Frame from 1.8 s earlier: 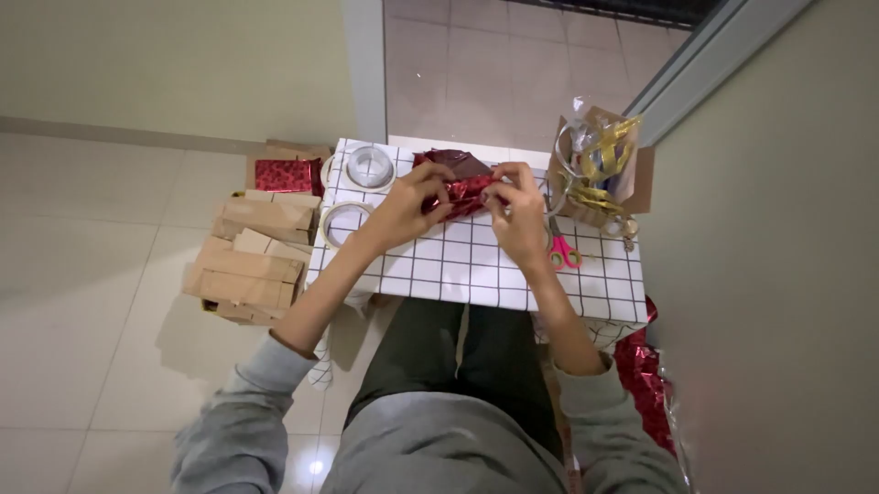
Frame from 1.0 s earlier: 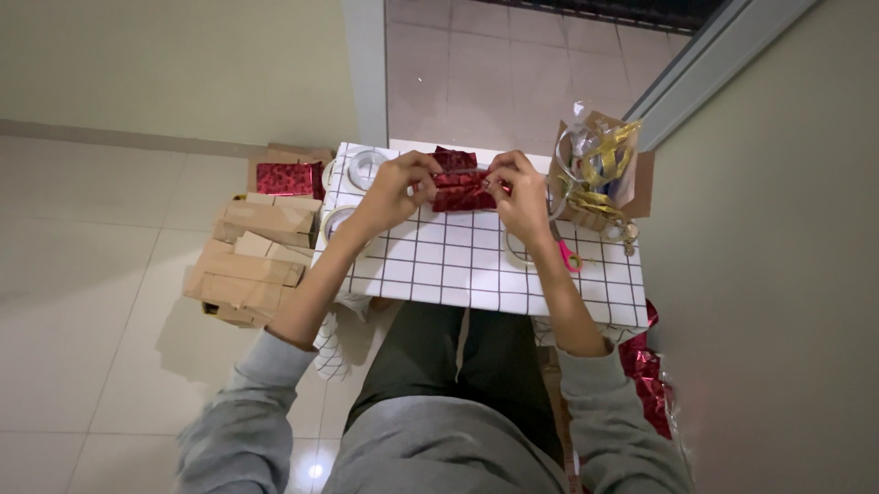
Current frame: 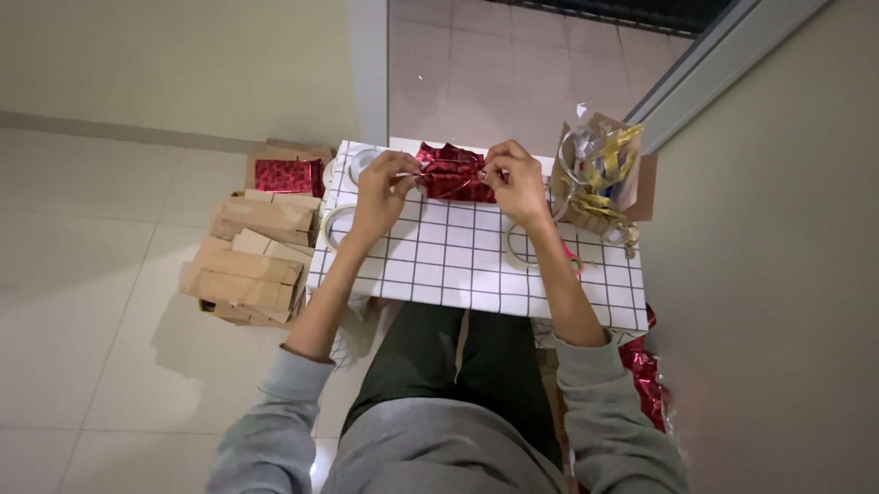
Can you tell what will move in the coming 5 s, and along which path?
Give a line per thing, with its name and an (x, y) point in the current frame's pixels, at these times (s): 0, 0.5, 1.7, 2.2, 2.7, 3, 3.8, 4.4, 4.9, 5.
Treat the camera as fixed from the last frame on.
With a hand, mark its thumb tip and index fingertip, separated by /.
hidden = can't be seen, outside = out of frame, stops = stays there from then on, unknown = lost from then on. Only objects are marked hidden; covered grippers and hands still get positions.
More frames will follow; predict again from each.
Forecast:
box wrapped in shiny red foil paper: (457, 177) (463, 180) (464, 153) stops
left hand: (419, 178)/(421, 174) (457, 167)/(460, 165) (459, 151)/(458, 138) (452, 151)/(457, 145) (458, 149)/(456, 139) (458, 147)/(456, 142) (451, 126)/(454, 117) (457, 131)/(459, 110) (459, 141)/(468, 117) (456, 141)/(465, 133)
right hand: (485, 175)/(485, 179) (484, 174)/(484, 177) (476, 156)/(477, 149) (471, 152)/(472, 145) (468, 148)/(469, 141) (468, 146)/(471, 140) (467, 142)/(472, 136) (468, 144)/(471, 137) (475, 150)/(475, 147) (476, 165)/(476, 159)

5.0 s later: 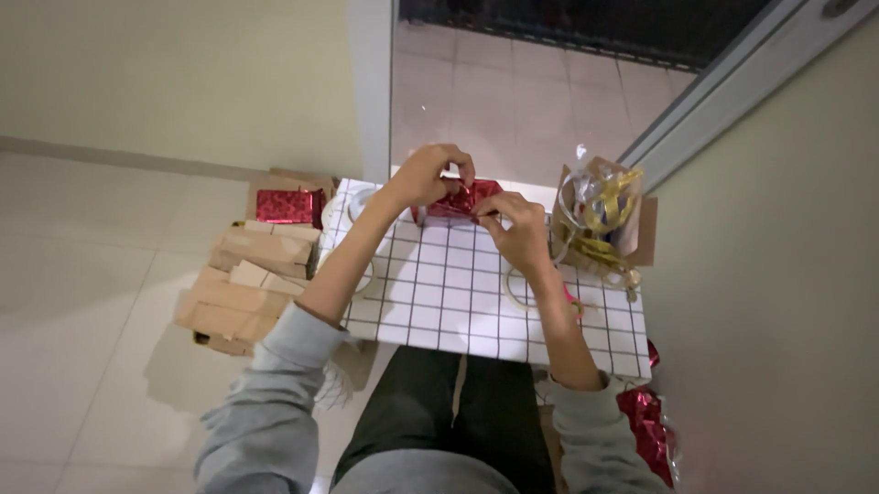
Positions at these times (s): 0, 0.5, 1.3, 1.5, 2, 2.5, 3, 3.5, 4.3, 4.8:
left hand: (457, 191)/(467, 185) (451, 208)/(461, 215) (455, 196)/(453, 190) (455, 192)/(453, 185) (453, 187)/(450, 186) (450, 180)/(445, 181) (428, 159)/(424, 163) (422, 181)/(415, 180) (447, 193)/(463, 174) (446, 195)/(462, 174)
right hand: (478, 219)/(478, 215) (481, 220)/(478, 216) (473, 191)/(474, 190) (467, 191)/(470, 184) (466, 187)/(470, 182) (467, 185)/(471, 179) (468, 182)/(476, 176) (467, 181)/(474, 176) (473, 177)/(485, 170) (488, 168)/(497, 171)

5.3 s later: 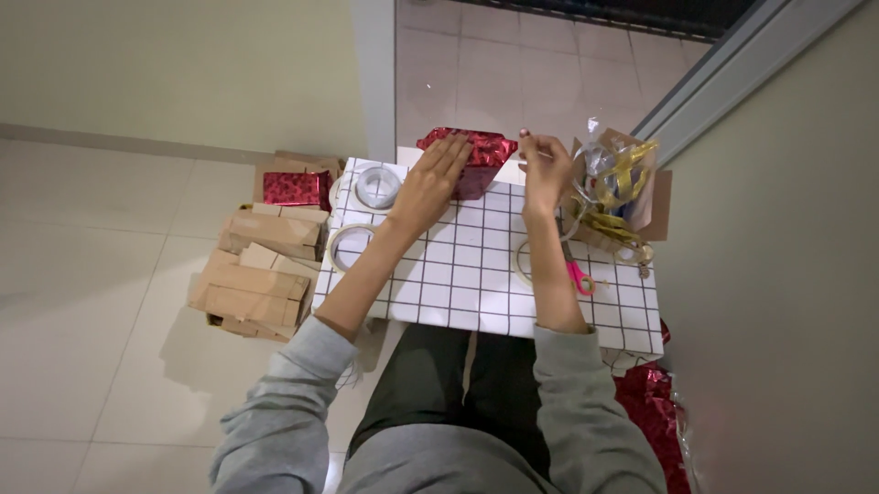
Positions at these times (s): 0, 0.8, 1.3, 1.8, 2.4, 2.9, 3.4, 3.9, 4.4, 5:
box wrapped in shiny red foil paper: (472, 156) (471, 158) (473, 157) (470, 163) (475, 193) (481, 208) (479, 213) (479, 215) (479, 213) (471, 210)
left hand: (452, 169)/(472, 143) (455, 171)/(471, 142) (460, 152)/(465, 131) (463, 151)/(457, 149) (460, 184)/(459, 184) (468, 199)/(461, 197) (466, 201)/(450, 182) stops
right hand: (522, 133)/(527, 141) (481, 137)/(489, 117) (478, 140)/(478, 128) (481, 152)/(481, 145) (481, 187)/(485, 181) (489, 197)/(503, 182) (558, 248)/(565, 248) (590, 261)/(588, 270) (602, 248)/(605, 264) (485, 205)/(493, 198)

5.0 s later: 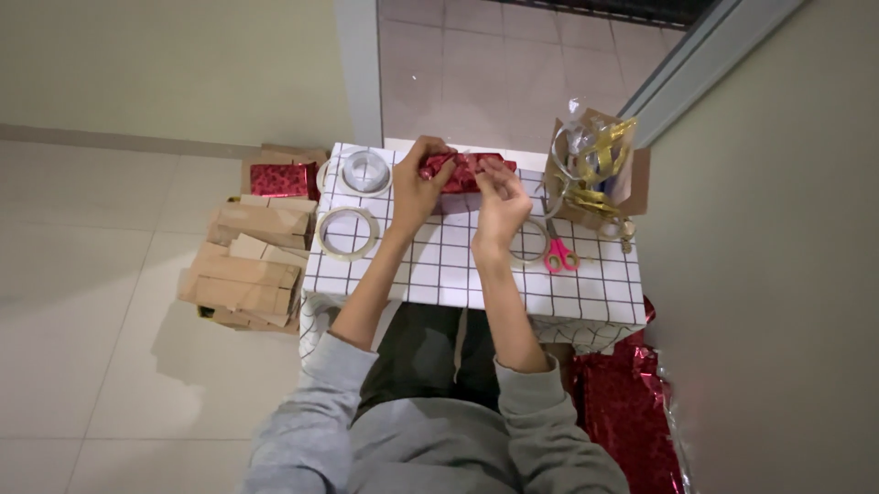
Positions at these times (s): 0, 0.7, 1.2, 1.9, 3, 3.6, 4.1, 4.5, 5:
box wrapped in shiny red foil paper: (463, 177) (461, 171) (463, 169) (467, 168) (467, 170) (459, 199) (460, 184) stops
left hand: (456, 163)/(447, 150) (453, 166)/(460, 149) (453, 165)/(466, 153) (453, 162)/(466, 150) (452, 167)/(464, 154) (456, 209)/(463, 180) (455, 245)/(454, 216) (456, 243)/(457, 239) (456, 241)/(457, 240)
right hand: (476, 172)/(483, 165) (472, 169)/(478, 163) (473, 169)/(477, 163) (473, 168)/(477, 172) (480, 176)/(496, 175) (494, 182)/(506, 178) (464, 234)/(467, 232) (461, 242)/(462, 238) (458, 242)/(460, 238)

